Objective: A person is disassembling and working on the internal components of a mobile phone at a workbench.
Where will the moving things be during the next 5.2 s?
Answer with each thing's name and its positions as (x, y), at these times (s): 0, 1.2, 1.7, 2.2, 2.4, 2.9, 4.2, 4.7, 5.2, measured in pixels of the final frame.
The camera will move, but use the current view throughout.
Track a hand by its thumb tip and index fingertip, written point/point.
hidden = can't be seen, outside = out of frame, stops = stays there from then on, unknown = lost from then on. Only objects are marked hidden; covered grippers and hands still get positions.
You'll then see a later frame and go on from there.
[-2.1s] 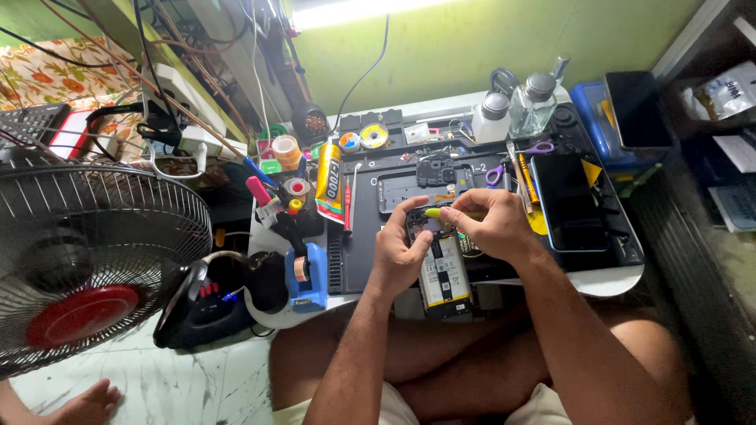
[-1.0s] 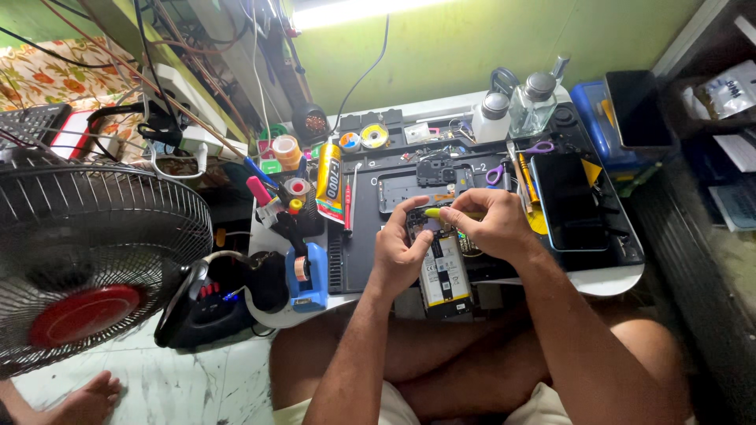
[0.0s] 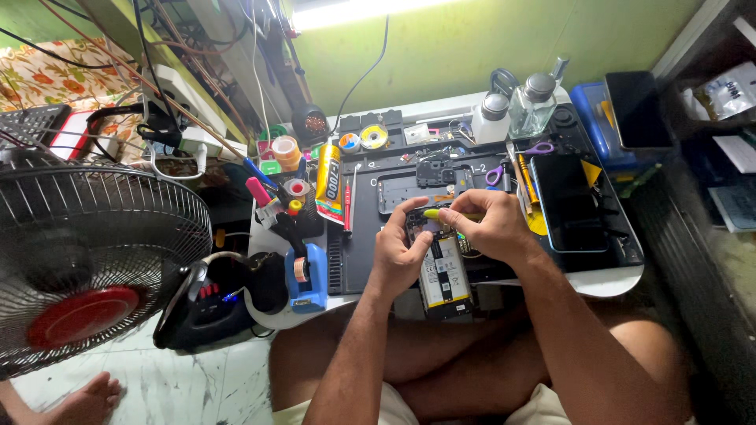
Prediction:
small yellow-green brush: (446, 214) (447, 213) (447, 214) (447, 215) (447, 213) (446, 223) (460, 206) (460, 207) (453, 206)
left hand: (428, 236)/(427, 199) (425, 237)/(425, 200) (426, 236)/(425, 200) (426, 236)/(425, 201) (426, 234)/(425, 199) (426, 235)/(427, 200) (417, 223)/(419, 197) (415, 222)/(423, 198) (429, 231)/(427, 202)

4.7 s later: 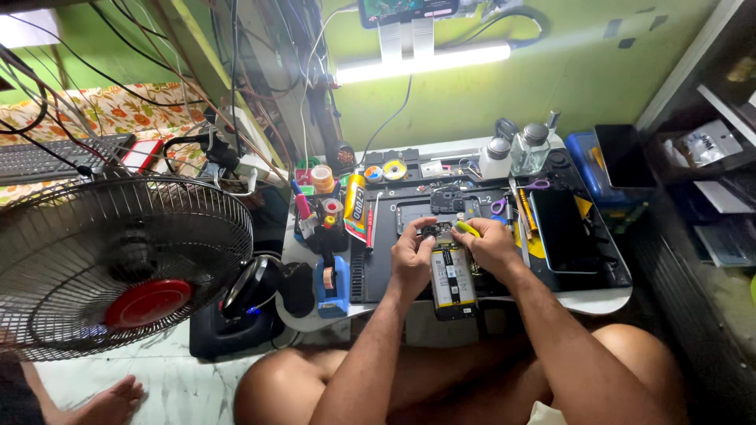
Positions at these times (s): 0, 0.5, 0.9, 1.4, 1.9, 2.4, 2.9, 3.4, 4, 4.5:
small yellow-green brush: (469, 230) (463, 230) (459, 233) (447, 236) (461, 218) (444, 237) (473, 214) (455, 237) stops
left hand: (430, 241)/(438, 221) (442, 248)/(441, 224) (440, 255)/(436, 226) (439, 253)/(433, 226) (433, 255)/(431, 227) (433, 257)/(409, 213) (425, 248)/(427, 222) stops
right hand: (452, 235)/(453, 239) (456, 234)/(455, 235) (448, 239)/(450, 232) (435, 252)/(443, 224) (455, 217)/(447, 208) (441, 236)/(438, 231) (471, 211)/(461, 211) (453, 243)/(441, 230) (443, 239)/(443, 235) (448, 234)/(446, 232)

